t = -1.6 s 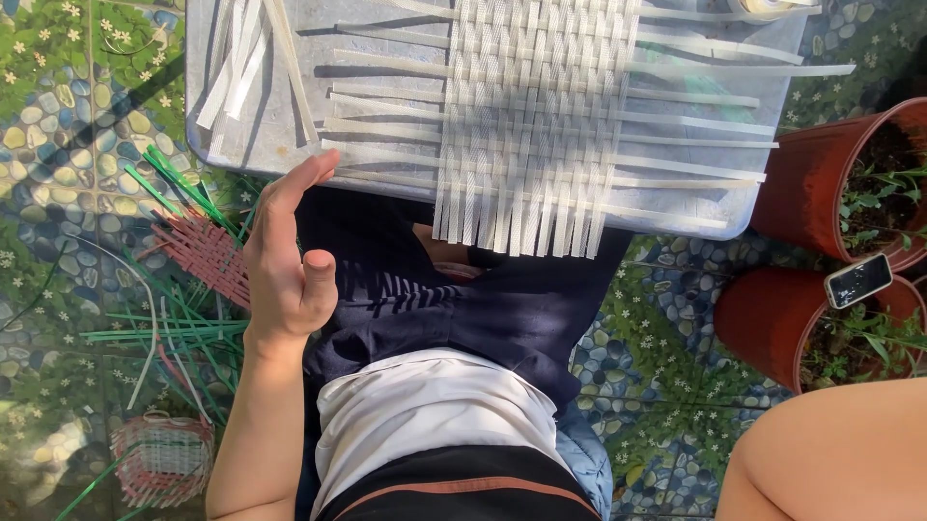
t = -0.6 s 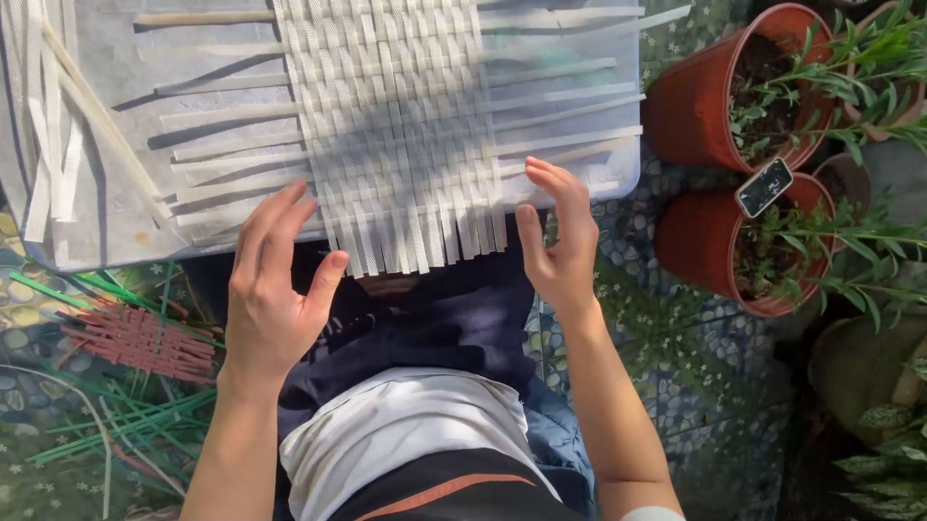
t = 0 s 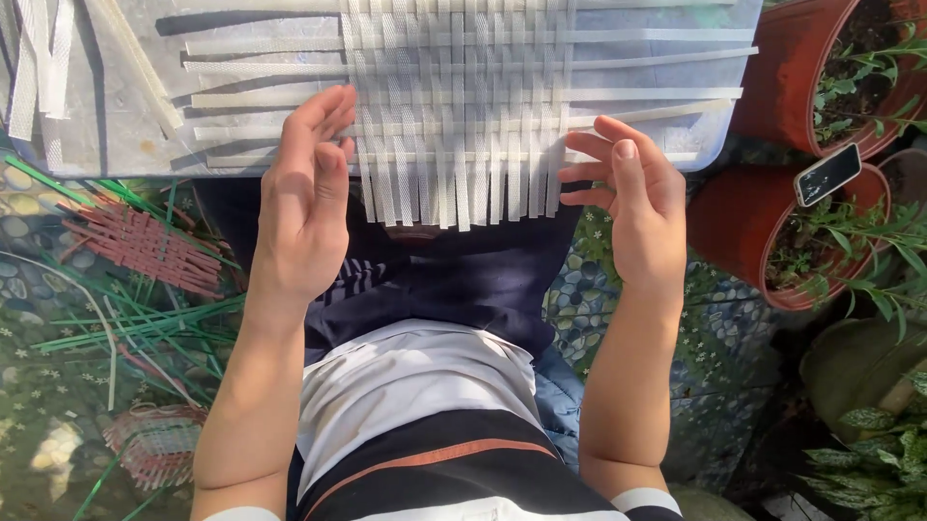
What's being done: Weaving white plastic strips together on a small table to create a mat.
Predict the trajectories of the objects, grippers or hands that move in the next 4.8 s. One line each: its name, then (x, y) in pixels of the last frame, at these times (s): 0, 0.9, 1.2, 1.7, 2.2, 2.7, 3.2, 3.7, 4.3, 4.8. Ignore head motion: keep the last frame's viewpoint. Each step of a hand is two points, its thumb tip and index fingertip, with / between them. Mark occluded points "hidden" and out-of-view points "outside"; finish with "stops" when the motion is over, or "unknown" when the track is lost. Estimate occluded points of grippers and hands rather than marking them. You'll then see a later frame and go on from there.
white woven plastic strip mat: (461, 80) (461, 80) (461, 80) outside outside outside outside (428, 15) outside outside
left hand: (327, 149)/(343, 93) (393, 155)/(378, 108) (434, 141)/(392, 93) (461, 136)/(372, 62) (465, 123)/(387, 60) (470, 121)/(389, 59) (470, 163)/(402, 74) outside outside outside
right hand: (625, 143)/(597, 121) (571, 116)/(586, 89) (506, 99)/outside (490, 95)/outside (487, 97)/outside (485, 95)/outside (491, 107)/outside (532, 2)/outside outside outside

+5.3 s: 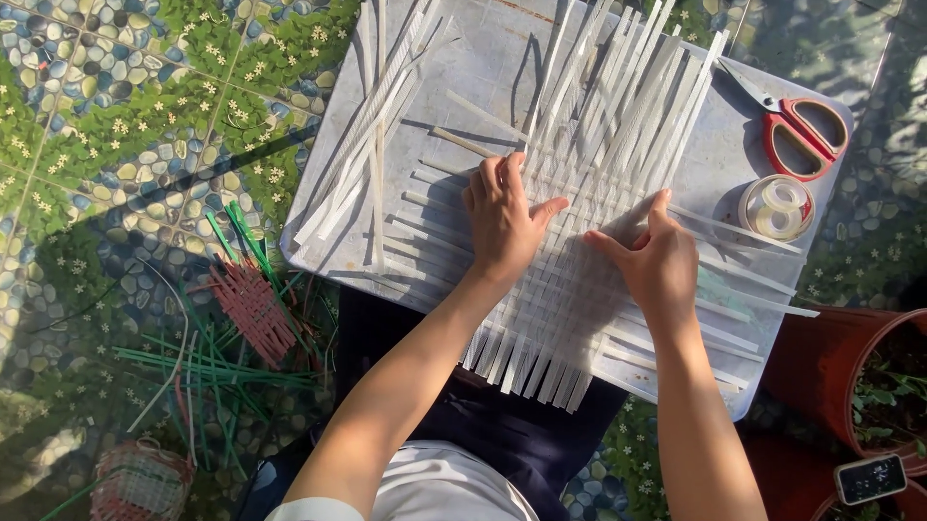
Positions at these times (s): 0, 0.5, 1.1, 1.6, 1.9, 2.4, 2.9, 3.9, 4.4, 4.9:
left hand: (567, 201)/(519, 158) (572, 199)/(524, 156) (567, 197)/(522, 154) (568, 192)/(521, 150) (509, 182)/(487, 139) (559, 203)/(540, 140) (551, 199)/(538, 153) (548, 197)/(539, 160) (531, 193)/(534, 169) (505, 191)/(530, 164)
right hand: (584, 238)/(663, 197) (588, 236)/(666, 195) (584, 232)/(662, 192) (584, 232)/(656, 184) (625, 244)/(662, 213) (601, 240)/(654, 202) (597, 231)/(657, 200) (624, 238)/(632, 231) (633, 247)/(652, 217) (648, 257)/(656, 232)

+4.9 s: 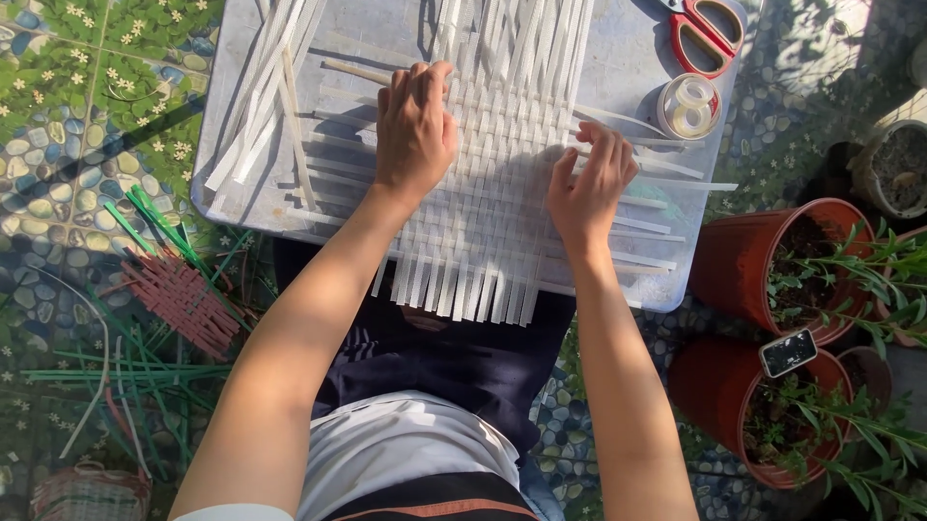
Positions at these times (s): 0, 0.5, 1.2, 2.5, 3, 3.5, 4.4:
white woven plastic strip mat: (495, 162) (493, 158) (492, 158) (495, 165) (484, 192) (484, 192) (471, 191)
left hand: (429, 110)/(449, 72) (491, 162)/(486, 120) (482, 162)/(493, 125) (486, 158)/(464, 111) (473, 220)/(450, 166) (446, 295)/(421, 240) (447, 207)/(396, 153)
right hand: (574, 156)/(578, 129) (573, 155)/(576, 126) (573, 157)/(572, 139) (557, 149)/(556, 147) (552, 193)/(561, 169) (512, 273)/(544, 230) (503, 211)/(535, 178)

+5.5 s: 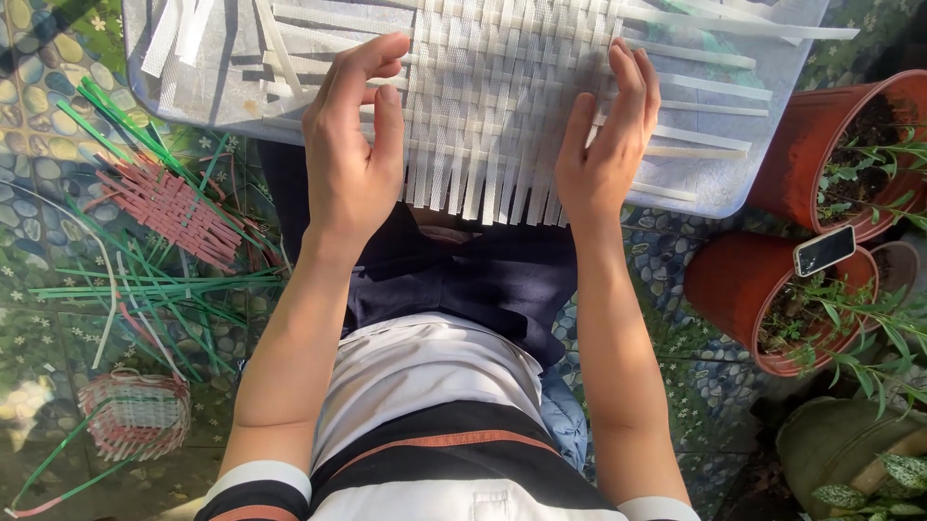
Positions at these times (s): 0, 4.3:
left hand: (387, 85)/(400, 46) (451, 54)/(407, 29)
right hand: (594, 96)/(610, 55) (535, 81)/(614, 49)

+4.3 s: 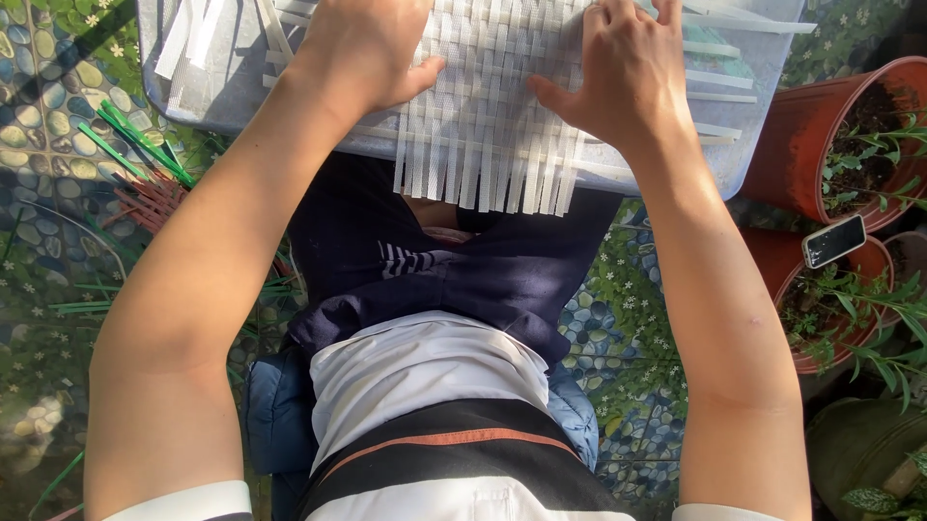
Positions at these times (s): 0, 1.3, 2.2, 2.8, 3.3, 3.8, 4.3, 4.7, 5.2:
white woven plastic strip mat: (500, 69) (493, 67) outside (509, 13) (514, 10) (503, 21) (502, 57) (499, 59) (496, 81)
left hand: (443, 58)/(400, 35) (443, 51)/(410, 13) (422, 101)/(427, 5) (436, 116)/outside (446, 121)/outside (438, 128)/(406, 30) (442, 120)/(409, 44) (443, 115)/(405, 54) (449, 141)/(385, 89)
right hand: (524, 79)/(597, 45) (502, 64)/(586, 52) (517, 114)/(581, 20) (507, 135)/(582, 18) (519, 150)/(580, 18) (535, 136)/(576, 17) (531, 134)/(576, 15) (530, 134)/(575, 16) (521, 150)/(564, 14)

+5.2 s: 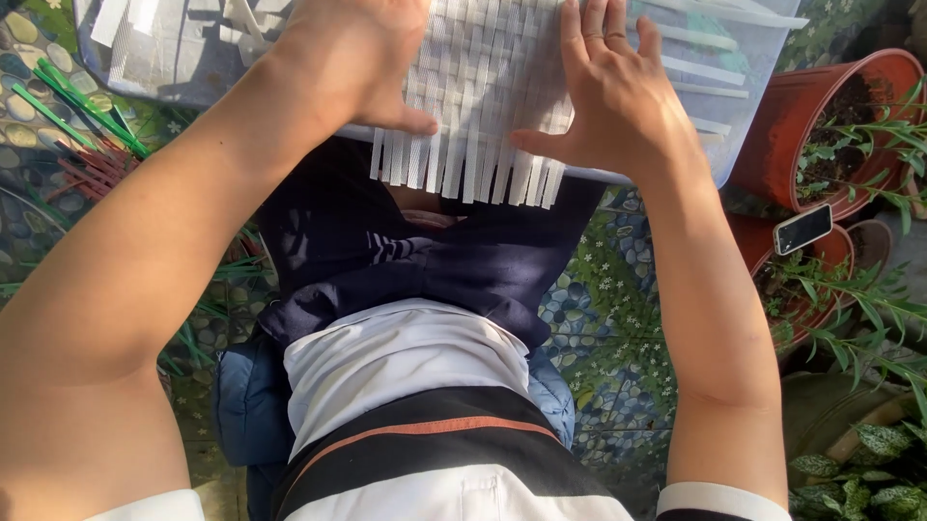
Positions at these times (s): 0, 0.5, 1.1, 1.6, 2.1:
white woven plastic strip mat: (490, 61) (490, 69) (486, 48) (490, 50) (511, 68)
left hand: (436, 123)/(367, 63) (437, 121)/(386, 55) (443, 114)/(393, 21) (441, 105)/(403, 9) (539, 107)/outside
right hand: (513, 137)/outside (516, 136)/outside (513, 128)/(541, 6) (518, 119)/(538, 18) (614, 78)/(610, 18)

